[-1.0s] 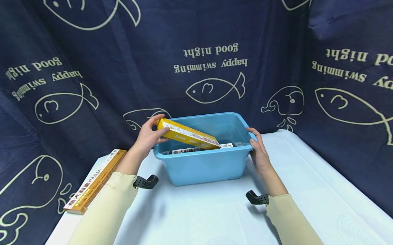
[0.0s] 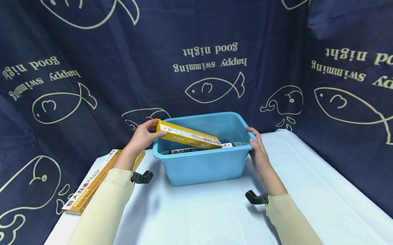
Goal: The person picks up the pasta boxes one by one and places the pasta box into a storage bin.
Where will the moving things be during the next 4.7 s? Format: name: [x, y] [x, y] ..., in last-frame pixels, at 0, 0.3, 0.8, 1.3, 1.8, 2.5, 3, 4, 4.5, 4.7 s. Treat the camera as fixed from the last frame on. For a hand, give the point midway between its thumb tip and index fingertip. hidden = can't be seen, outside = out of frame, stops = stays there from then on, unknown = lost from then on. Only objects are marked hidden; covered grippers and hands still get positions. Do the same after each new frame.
golden-yellow and white pasta box: [189, 135] [192, 135] [196, 136] [198, 135] [202, 145] stops
left hand: [163, 126] [166, 126] [169, 128] [170, 127] [168, 127] [165, 126] [160, 128] [139, 148] [133, 157] [131, 161]

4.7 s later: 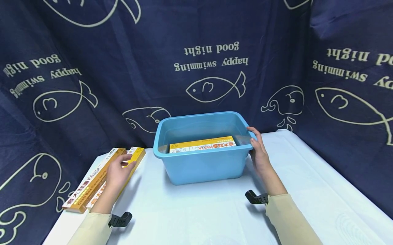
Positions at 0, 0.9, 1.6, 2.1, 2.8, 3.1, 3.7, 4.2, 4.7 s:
bright yellow chicken curry pasta box: [131, 163] [131, 163] [131, 163] [131, 163] [117, 178] [116, 178] [114, 179] [112, 178] [111, 177]
left hand: [132, 159] [121, 172] [108, 183] [107, 191] [105, 196] [103, 197] [102, 195] [100, 192] [97, 190]

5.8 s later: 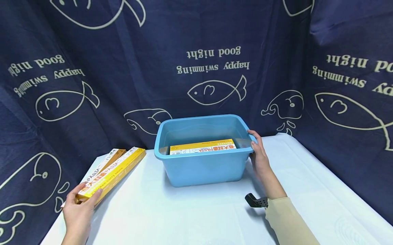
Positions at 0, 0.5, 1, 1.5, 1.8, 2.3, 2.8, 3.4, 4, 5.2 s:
bright yellow chicken curry pasta box: [113, 174] [112, 175] [111, 169] [112, 161] [111, 160] [111, 155] [114, 148] [123, 141] [138, 136] [158, 136]
left hand: [90, 186] [89, 185] [89, 182] [89, 176] [89, 175] [87, 171] [90, 166] [96, 158] [108, 151] [123, 144]

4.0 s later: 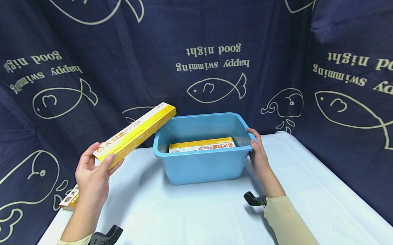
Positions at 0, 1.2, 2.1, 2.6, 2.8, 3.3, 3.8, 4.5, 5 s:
bright yellow chicken curry pasta box: [136, 134] [157, 135] [172, 139] [179, 142] [181, 141] [185, 142] [190, 143] [197, 143] [198, 144]
left hand: [107, 149] [121, 143] [133, 136] [141, 135] [144, 133] [154, 130] [166, 131] [174, 134] [174, 138]

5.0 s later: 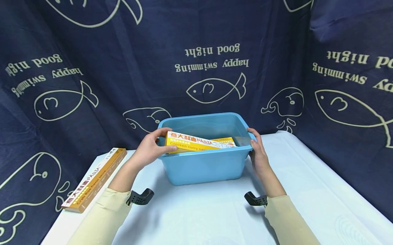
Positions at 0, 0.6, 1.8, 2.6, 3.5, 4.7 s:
left hand: [174, 139] [173, 142] [172, 142] [164, 141] [139, 149] [112, 161]

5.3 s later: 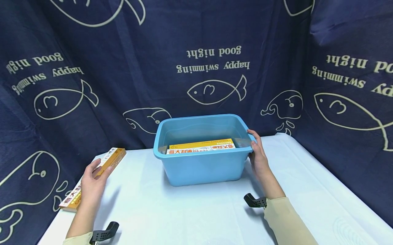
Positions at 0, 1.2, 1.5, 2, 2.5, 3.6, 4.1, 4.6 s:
orange-brown and white pasta box: [103, 167] [103, 167] [97, 175] [97, 176] [97, 176] [100, 171] [99, 168] [99, 165]
left hand: [102, 163] [82, 179] [82, 183] [82, 189] [83, 190] [83, 182] [80, 176] [74, 173]

